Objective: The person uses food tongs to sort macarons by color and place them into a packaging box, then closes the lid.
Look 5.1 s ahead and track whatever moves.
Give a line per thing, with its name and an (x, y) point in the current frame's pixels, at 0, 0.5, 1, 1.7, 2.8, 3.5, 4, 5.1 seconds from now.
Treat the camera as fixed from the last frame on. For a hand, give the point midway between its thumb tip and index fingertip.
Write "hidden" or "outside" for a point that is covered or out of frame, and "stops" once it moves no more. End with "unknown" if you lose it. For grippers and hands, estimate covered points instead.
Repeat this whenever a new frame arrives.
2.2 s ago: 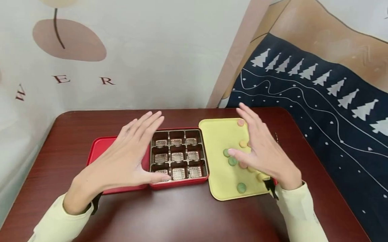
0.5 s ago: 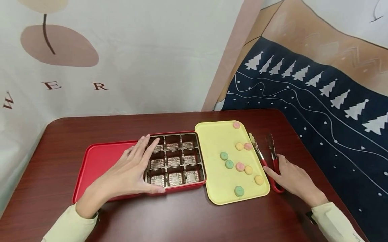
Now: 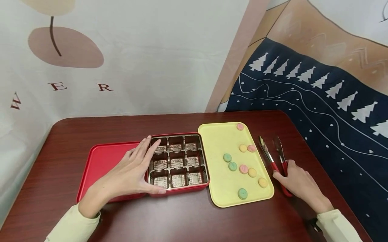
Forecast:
metal tongs with red handles: (278, 165) (285, 160) (278, 165) (272, 164) (241, 154) (195, 181) (195, 185) (245, 172)
pink macaron: (252, 148) (252, 148) (252, 148) (253, 150) (223, 140) (179, 168) (180, 175) (175, 182)
right hand: (277, 170) (286, 165) (279, 170) (276, 171) (248, 163) (207, 185) (207, 190) (253, 178)

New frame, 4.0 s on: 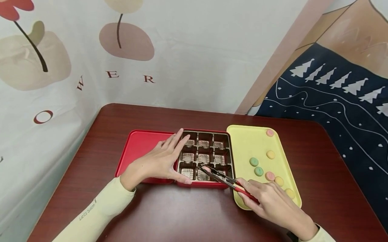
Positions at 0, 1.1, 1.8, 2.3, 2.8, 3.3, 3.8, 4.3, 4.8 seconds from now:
metal tongs with red handles: (227, 181) (277, 178) (277, 179) (276, 179) (276, 179) (276, 177) (254, 165) (251, 162) (260, 164)
pink macaron: (206, 169) (201, 175) stops
green macaron: (254, 161) (254, 161) (254, 161) (254, 161) (254, 161) (254, 161) (234, 157) (219, 160) (219, 160)
right hand: (232, 189) (280, 186) (279, 185) (278, 188) (278, 187) (277, 184) (258, 174) (255, 169) (262, 171)

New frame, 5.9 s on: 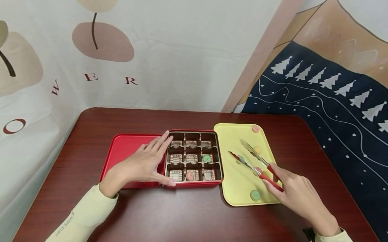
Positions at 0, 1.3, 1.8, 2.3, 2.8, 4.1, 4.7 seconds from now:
metal tongs with red handles: (259, 167) (261, 176) (262, 177) (260, 171) (254, 170) (232, 181) (247, 185)
green macaron: (240, 159) (240, 159) (241, 161) (241, 157) (235, 157) (212, 169) (208, 176)
right hand: (261, 175) (262, 184) (263, 185) (262, 180) (255, 179) (236, 191) (251, 193)

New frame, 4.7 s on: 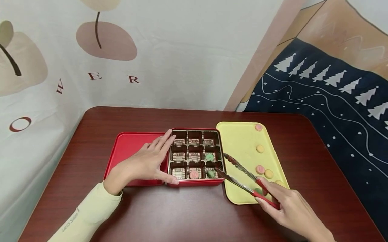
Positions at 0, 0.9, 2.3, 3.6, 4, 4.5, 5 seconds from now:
metal tongs with red handles: (249, 184) (286, 189) (277, 193) (241, 162) (227, 157) (217, 160) (215, 161)
pink macaron: (260, 169) (260, 169) (257, 174) (219, 147) (205, 145) (197, 149) (196, 152)
right hand: (254, 191) (290, 198) (278, 202) (243, 171) (230, 165) (220, 167) (218, 169)

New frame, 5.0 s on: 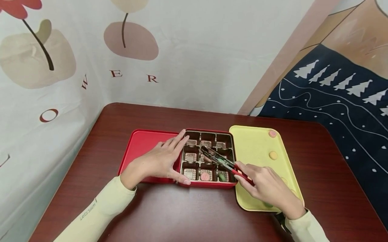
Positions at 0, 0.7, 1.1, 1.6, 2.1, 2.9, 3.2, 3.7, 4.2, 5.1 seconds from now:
metal tongs with red handles: (228, 165) (239, 165) (259, 162) (289, 167) (293, 172) (293, 174) (293, 174) (292, 175) (289, 172) (270, 158)
yellow macaron: (273, 155) (273, 155) (273, 155) (273, 155) (273, 155) (273, 155) (275, 155) (275, 157) (271, 154) (248, 141)
right hand: (230, 172) (239, 174) (262, 174) (292, 176) (294, 180) (295, 183) (295, 184) (296, 184) (292, 182) (272, 168)

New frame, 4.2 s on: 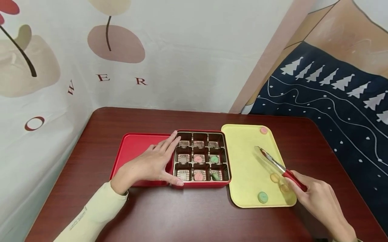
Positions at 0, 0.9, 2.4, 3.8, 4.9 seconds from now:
metal tongs with red handles: (281, 167) (261, 155) (211, 171) (211, 177) (281, 180)
yellow macaron: (262, 151) (240, 139) (189, 162) (181, 173) (181, 173)
right hand: (284, 178) (264, 165) (212, 179) (213, 184) (284, 191)

